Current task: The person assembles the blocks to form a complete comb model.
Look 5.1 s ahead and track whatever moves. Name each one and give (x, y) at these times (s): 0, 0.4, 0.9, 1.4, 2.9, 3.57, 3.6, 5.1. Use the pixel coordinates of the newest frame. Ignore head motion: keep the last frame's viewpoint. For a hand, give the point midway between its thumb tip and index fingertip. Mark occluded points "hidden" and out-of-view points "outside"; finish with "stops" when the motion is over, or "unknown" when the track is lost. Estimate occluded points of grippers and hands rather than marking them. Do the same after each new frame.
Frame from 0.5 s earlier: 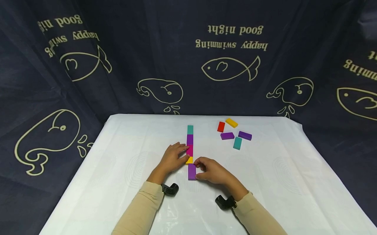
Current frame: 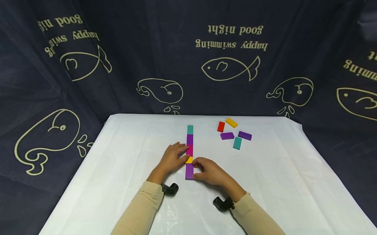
teal block: (237, 143) (237, 143) (237, 143) hidden (237, 143) (232, 146) (231, 147) (204, 162)
left hand: (189, 152) (189, 152) (189, 152) (188, 151) (186, 166) stops
right hand: (192, 172) (191, 172) (200, 163) (229, 145) (239, 144) (234, 147) (233, 147) (204, 164)

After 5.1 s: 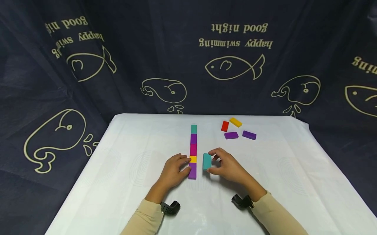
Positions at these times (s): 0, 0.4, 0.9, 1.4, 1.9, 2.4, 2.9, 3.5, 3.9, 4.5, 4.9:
teal block: (207, 162) (202, 169) (197, 180) (197, 190) (196, 190) (194, 188) stops
right hand: (208, 163) (204, 171) (198, 182) (196, 191) (197, 192) (195, 190) stops

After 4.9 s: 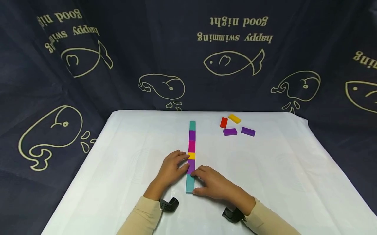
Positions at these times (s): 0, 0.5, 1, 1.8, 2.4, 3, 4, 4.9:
purple block: (230, 132) (230, 132) (230, 132) (230, 132) (229, 132) (215, 129) (202, 126) (201, 126)
left hand: (189, 162) (189, 157) (191, 141) (193, 132) stops
right hand: (192, 186) (209, 160) (227, 138) (230, 131) (230, 132) (216, 129) (203, 125) (203, 125)

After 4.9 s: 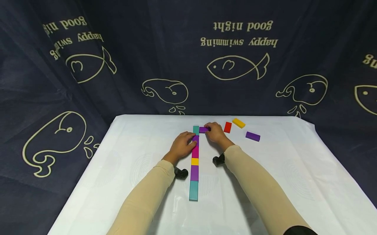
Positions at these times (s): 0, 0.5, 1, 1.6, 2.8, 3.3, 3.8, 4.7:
dark purple block: (253, 136) (253, 136) (253, 136) (253, 136) (253, 136) (250, 135) (236, 132) (209, 137)
right hand: (206, 129) (206, 129) (222, 124) (252, 129) (255, 136) (252, 134) (238, 132) (210, 136)

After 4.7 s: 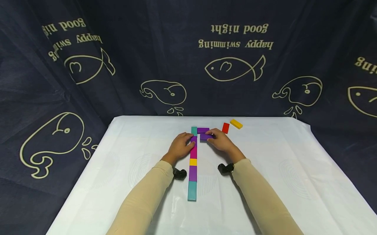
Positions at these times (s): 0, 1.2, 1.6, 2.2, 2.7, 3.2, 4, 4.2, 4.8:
right hand: (208, 137) (206, 138) (206, 137) (205, 138) (205, 138) (205, 138) (207, 133) (207, 133) (222, 128)

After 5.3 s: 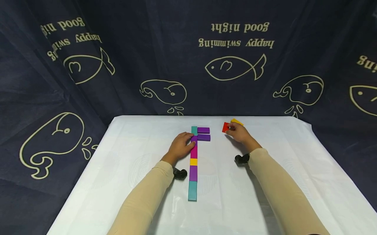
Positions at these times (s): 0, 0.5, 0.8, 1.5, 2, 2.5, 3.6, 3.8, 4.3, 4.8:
red block: (226, 127) (224, 127) (222, 127) (221, 128) (221, 129) (222, 131) (208, 145) (207, 146) stops
right hand: (228, 129) (226, 128) (224, 128) (222, 129) (224, 129) (224, 132) (210, 144) (209, 145) stops

